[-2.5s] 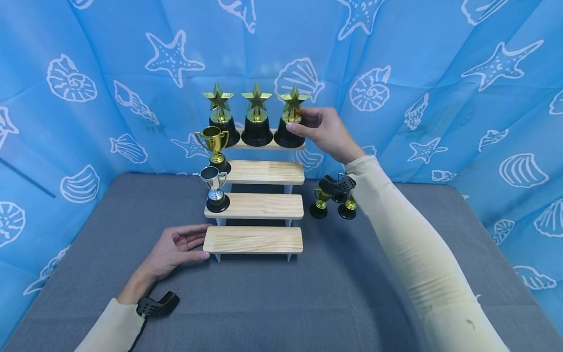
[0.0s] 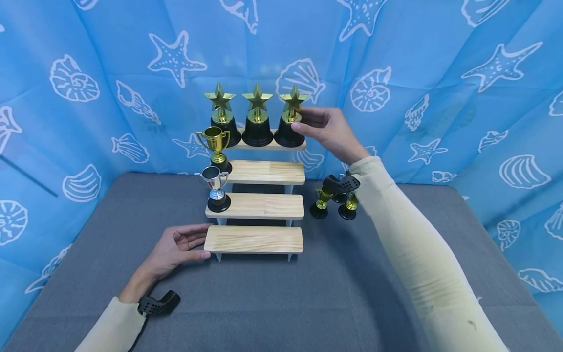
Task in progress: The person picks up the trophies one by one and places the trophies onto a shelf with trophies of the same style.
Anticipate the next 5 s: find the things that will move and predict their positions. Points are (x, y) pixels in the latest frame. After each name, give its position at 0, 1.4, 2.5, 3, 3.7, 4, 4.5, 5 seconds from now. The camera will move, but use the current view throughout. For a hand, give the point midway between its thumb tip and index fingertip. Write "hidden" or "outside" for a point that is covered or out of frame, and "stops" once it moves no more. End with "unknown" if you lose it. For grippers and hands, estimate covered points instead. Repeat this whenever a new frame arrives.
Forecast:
right hand: (299, 117) (334, 155) (360, 180) (377, 175) (374, 183) (368, 189) (362, 198) (357, 202)

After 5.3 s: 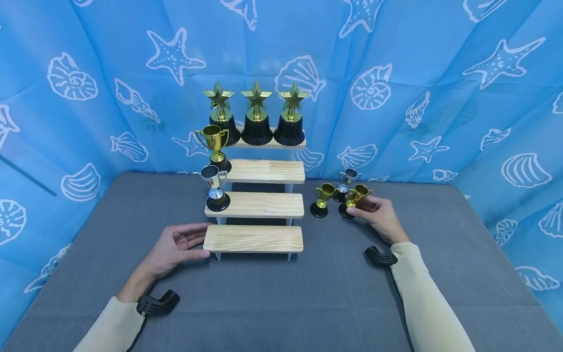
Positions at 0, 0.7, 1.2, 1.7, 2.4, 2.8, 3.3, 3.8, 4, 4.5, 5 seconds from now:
small gold cup trophy: (353, 201) (353, 201) (355, 200) (355, 195) (360, 187) (359, 186) (351, 189) (341, 193) (332, 199) (318, 205) (311, 207)
right hand: (354, 202) (353, 205) (353, 204) (354, 201) (355, 190) (353, 189) (347, 192) (337, 198) (328, 204) (316, 212) (309, 213)

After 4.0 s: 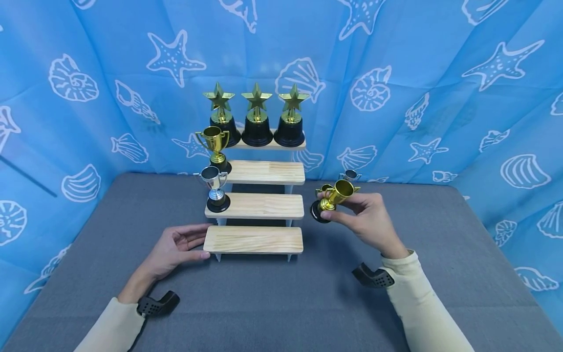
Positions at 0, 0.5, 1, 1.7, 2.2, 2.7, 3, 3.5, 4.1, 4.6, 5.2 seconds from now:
small gold cup trophy: (332, 200) (318, 207) (311, 208) (291, 191) (275, 179) (270, 168) (265, 166) (261, 165) (257, 158) (256, 155) (255, 153)
right hand: (328, 205) (316, 213) (309, 215) (288, 197) (274, 187) (269, 178) (265, 176) (261, 176) (256, 169) (255, 166) (254, 163)

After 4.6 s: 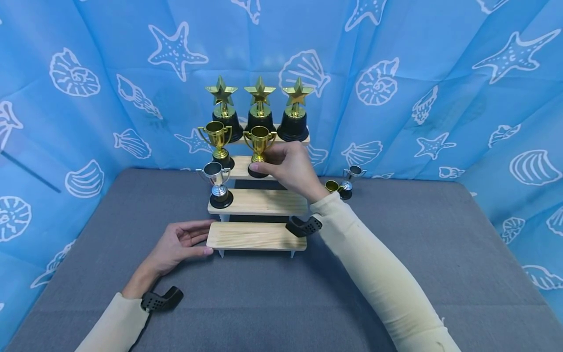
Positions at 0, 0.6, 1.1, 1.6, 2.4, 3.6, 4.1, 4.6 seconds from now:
right hand: (258, 162) (257, 159) (257, 158) (258, 158) (269, 156) (319, 171) (337, 175) (344, 174)

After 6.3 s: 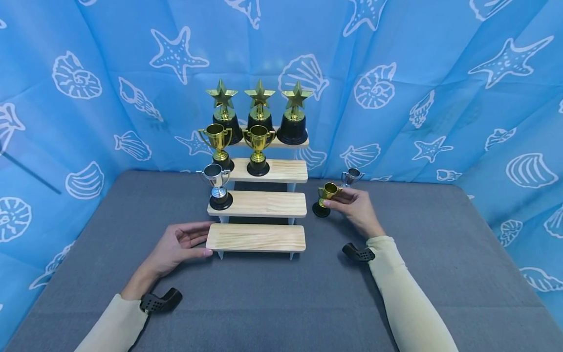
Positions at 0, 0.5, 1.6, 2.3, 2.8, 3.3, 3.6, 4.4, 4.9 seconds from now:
small gold cup trophy: (325, 199) (324, 199) (325, 198) (332, 187) (334, 183) (334, 182) (329, 184) (308, 171) (296, 169)
right hand: (331, 196) (327, 201) (326, 204) (329, 192) (331, 186) (329, 185) (325, 187) (305, 176) (293, 175)

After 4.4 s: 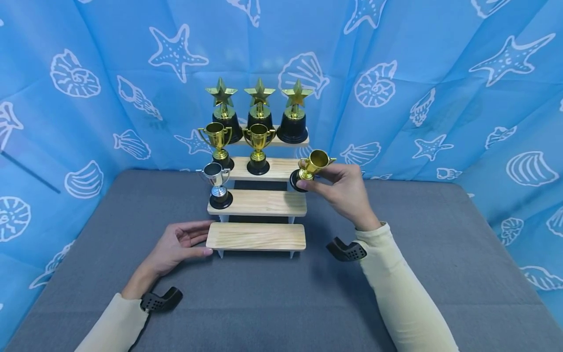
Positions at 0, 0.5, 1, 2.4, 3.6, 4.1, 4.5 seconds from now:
small gold cup trophy: (309, 170) (297, 167) (294, 165) (294, 151) stops
right hand: (305, 175) (293, 174) (292, 174) (293, 160) (298, 159) (309, 163) (321, 172)

